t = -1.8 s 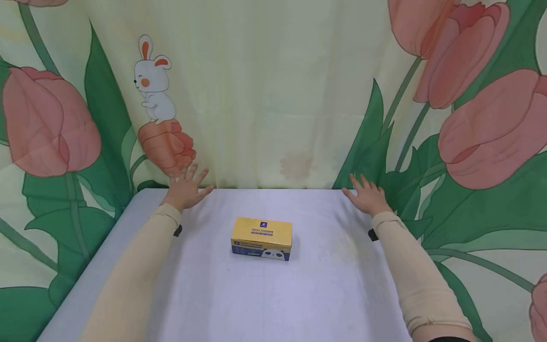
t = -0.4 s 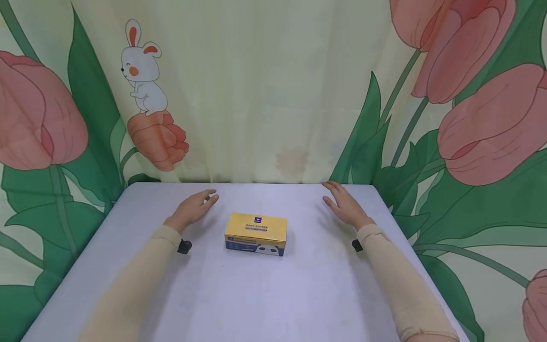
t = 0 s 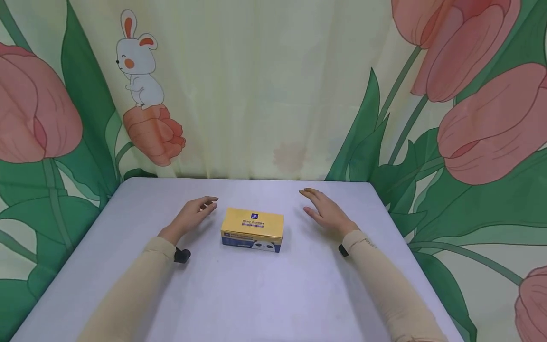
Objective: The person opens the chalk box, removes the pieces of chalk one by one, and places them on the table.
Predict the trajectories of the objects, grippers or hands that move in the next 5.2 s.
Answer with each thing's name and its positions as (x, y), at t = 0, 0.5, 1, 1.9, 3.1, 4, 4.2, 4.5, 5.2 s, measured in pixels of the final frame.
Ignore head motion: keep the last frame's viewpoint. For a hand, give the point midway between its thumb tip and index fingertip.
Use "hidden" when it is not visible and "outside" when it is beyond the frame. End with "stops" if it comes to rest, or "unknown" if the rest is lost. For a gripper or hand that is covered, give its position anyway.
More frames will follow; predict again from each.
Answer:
left hand: (219, 201) (221, 213) (225, 221) (234, 227) (237, 228) (238, 224) (237, 223) (235, 212) (234, 214)
right hand: (304, 199) (282, 208) (271, 227) (277, 226) stops

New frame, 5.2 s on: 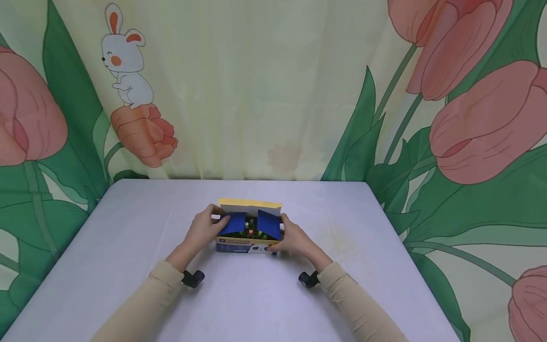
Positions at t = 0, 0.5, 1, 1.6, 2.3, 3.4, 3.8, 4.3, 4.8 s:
left hand: (228, 216) (231, 224) (232, 224) (232, 223) (215, 213) (222, 226) (227, 220) (235, 219) (237, 220)
right hand: (273, 232) (275, 231) (274, 224) (277, 217) (290, 214) (283, 224) (279, 222) (277, 218) (275, 218)

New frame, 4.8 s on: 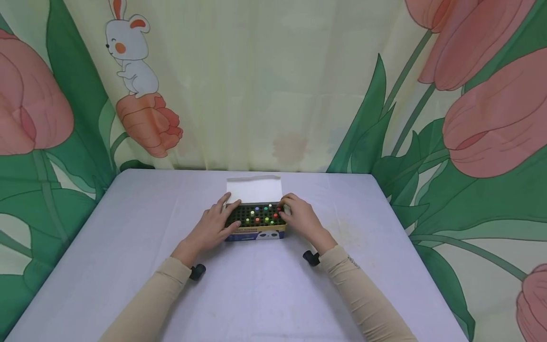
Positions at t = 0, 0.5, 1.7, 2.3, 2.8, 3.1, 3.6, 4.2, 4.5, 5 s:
pink-red chalk stick: (279, 208) (278, 208) (279, 207) (280, 203) (278, 203) (279, 202) (280, 201) (281, 202) (278, 198) (286, 195)
right hand: (281, 211) (280, 210) (280, 206) (280, 205) (279, 207) (279, 202) (281, 197) (284, 193) (286, 192) (292, 185)

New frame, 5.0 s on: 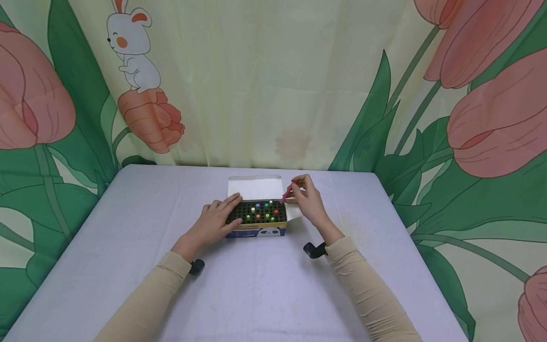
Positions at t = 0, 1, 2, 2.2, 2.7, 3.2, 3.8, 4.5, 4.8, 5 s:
pink-red chalk stick: (287, 193) (303, 196) (321, 203) (325, 209) (334, 219) (344, 221) stops
right hand: (294, 183) (304, 183) (323, 192) (326, 198) (335, 208) (345, 211) (345, 211) (347, 208) (347, 191) (341, 175)

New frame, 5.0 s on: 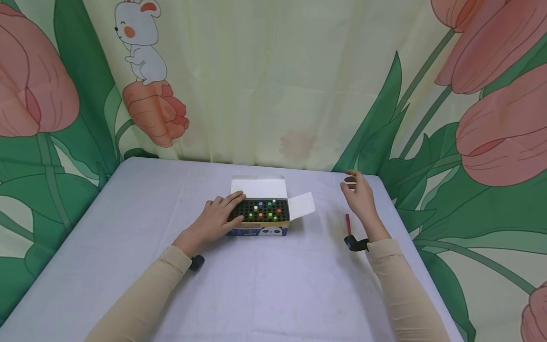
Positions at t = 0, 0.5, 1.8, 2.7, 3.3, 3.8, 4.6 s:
orange chalk stick: (279, 211) (279, 211) (279, 211) (278, 209) (279, 207) (284, 199) (297, 195)
right hand: (347, 177) (310, 167) (280, 213) (280, 208) (283, 202) (288, 193) (300, 187)

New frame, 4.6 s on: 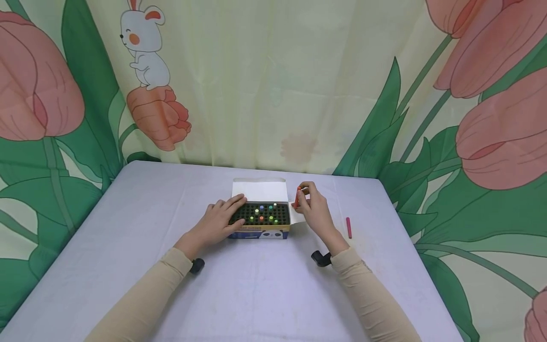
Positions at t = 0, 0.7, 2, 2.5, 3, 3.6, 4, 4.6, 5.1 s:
orange chalk stick: (297, 198) (313, 202) (338, 229) (344, 229) (347, 227) (350, 229) stops
right hand: (300, 190) (318, 193) (341, 218) (348, 219) (354, 218) (352, 219) (351, 219) (353, 216) (347, 198)

